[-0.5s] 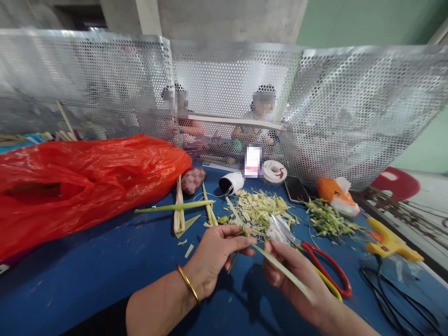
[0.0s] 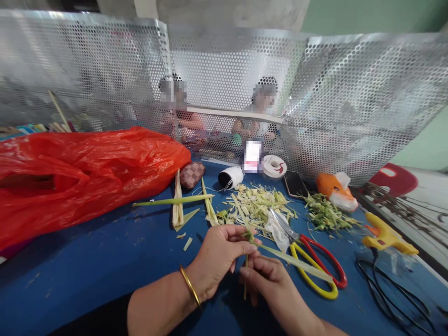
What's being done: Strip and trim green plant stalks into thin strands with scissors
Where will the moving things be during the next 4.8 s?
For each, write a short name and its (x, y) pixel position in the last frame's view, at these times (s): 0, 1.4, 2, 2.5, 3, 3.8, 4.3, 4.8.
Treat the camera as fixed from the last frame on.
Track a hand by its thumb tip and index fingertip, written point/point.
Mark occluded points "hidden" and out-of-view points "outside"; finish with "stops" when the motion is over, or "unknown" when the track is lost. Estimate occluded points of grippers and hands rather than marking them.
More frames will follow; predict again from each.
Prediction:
split green leaf strip: (251, 242) (270, 272) (268, 267) (251, 245) (249, 234) (252, 245) (261, 259) (256, 255)
left hand: (258, 246)/(258, 235) (276, 266)/(273, 284) (275, 268)/(272, 279) (259, 243)/(256, 249) (252, 228)/(251, 235) (256, 245)/(252, 236) (268, 261)/(261, 266) (253, 250)/(251, 230)
right hand: (239, 265)/(247, 287) (266, 235)/(272, 248) (264, 233)/(270, 248) (262, 252)/(276, 271) (274, 239)/(268, 241) (251, 273)/(261, 298) (262, 243)/(267, 255) (262, 239)/(266, 252)

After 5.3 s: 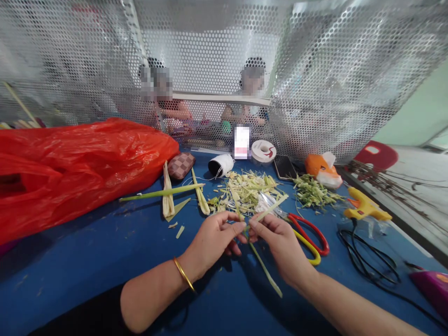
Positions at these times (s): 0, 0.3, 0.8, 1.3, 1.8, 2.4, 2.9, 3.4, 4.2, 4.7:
split green leaf strip: (248, 233) (246, 239) (247, 248) (256, 259) (252, 246) (242, 235) (247, 243) (246, 241) (237, 228) (235, 227)
left hand: (245, 222)/(245, 224) (249, 231)/(250, 236) (253, 238)/(253, 256) (263, 266)/(261, 279) (255, 232)/(257, 253) (243, 226)/(244, 234) (253, 257)/(257, 270) (251, 232)/(253, 250) (238, 222)/(238, 222) (236, 215)/(236, 216)
right hand: (249, 219)/(250, 227) (246, 224)/(250, 235) (251, 228)/(253, 232) (245, 237)/(250, 247) (263, 213)/(257, 216) (244, 243)/(254, 260) (246, 239)/(251, 250) (248, 230)/(248, 238) (245, 235)/(254, 247) (241, 238)/(243, 251)

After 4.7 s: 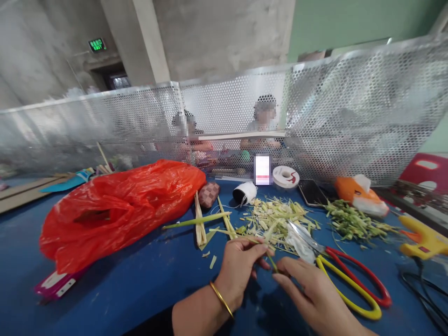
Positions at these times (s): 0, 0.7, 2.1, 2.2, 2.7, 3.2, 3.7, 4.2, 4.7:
split green leaf strip: (270, 257) (278, 223) (260, 215) (263, 219) (263, 212) (268, 210) (276, 217) (270, 219) (275, 234)
left hand: (269, 245)/(269, 245) (283, 227)/(281, 229) (268, 213)/(264, 207) (271, 215)/(265, 209) (267, 212)/(263, 209) (270, 222)/(268, 203) (276, 222)/(278, 215) (273, 219)/(276, 218) (281, 232)/(284, 242)
right hand: (277, 270)/(281, 284) (279, 205)/(283, 217) (259, 236)/(261, 246) (259, 234)/(263, 250) (273, 229)/(277, 244) (283, 210)/(281, 217) (286, 214)/(282, 223) (283, 215)/(279, 223) (277, 216)/(275, 223)

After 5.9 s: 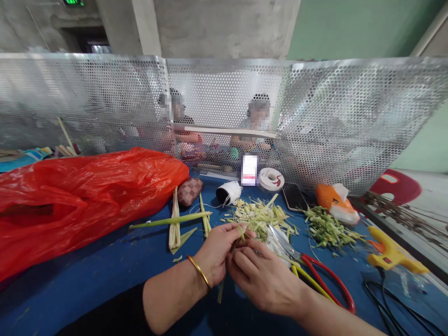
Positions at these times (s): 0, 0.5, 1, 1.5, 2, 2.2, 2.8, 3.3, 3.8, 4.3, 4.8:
split green leaf strip: (241, 234) (250, 228) (240, 225) (248, 234) (254, 235) (253, 231) (251, 228) (249, 224) (253, 229) stops
left hand: (250, 225)/(251, 231) (251, 226)/(252, 228) (240, 216)/(243, 219) (256, 234)/(258, 241) (258, 250)/(265, 243) (262, 242)/(265, 242) (257, 236)/(260, 234) (251, 229)/(255, 226) (256, 237)/(260, 233) (254, 231)/(258, 226) (255, 236)/(255, 238)
right hand: (236, 272)/(227, 262) (255, 226)/(257, 233) (253, 235)/(251, 234) (257, 229)/(256, 236) (258, 227)/(263, 239) (258, 224)/(264, 237) (256, 221)/(263, 236) (266, 234)/(250, 227) (264, 223)/(262, 230) (265, 233)/(278, 248) (256, 231)/(268, 248)

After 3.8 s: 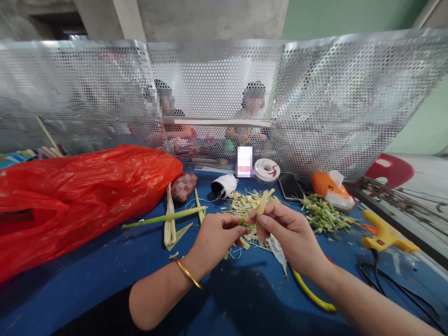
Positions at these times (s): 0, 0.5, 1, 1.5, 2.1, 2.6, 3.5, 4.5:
split green leaf strip: (247, 222) (245, 220) (247, 220) (245, 219) (259, 245) (259, 244) (238, 218) (243, 221)
left hand: (250, 230)/(255, 225) (248, 224)/(252, 219) (249, 229)/(250, 230) (247, 226)/(246, 232) (263, 257)/(267, 263) (269, 254)/(268, 255) (238, 212)/(235, 227) (248, 224)/(241, 240)
right hand: (257, 216)/(255, 222) (259, 225)/(272, 239) (250, 224)/(262, 240) (250, 222)/(255, 235) (249, 227)/(255, 230) (251, 209)/(252, 218) (254, 228)/(260, 238) (248, 216)/(256, 229)

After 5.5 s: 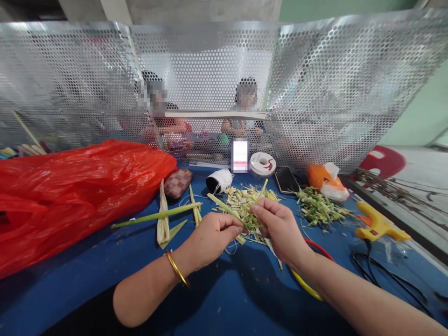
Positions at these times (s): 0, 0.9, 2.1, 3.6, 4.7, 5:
split green leaf strip: (245, 224) (238, 220) (236, 217) (250, 237) (239, 221) (241, 219)
left hand: (243, 227)/(248, 236) (236, 223)/(236, 236) (239, 216)/(239, 221) (261, 249)/(252, 275) (242, 216)/(241, 229) (241, 212)/(244, 226)
right hand: (250, 205)/(260, 217) (238, 225)/(248, 236) (243, 223)/(252, 237) (241, 225)/(248, 234) (246, 229)/(258, 246) (246, 209)/(251, 226)

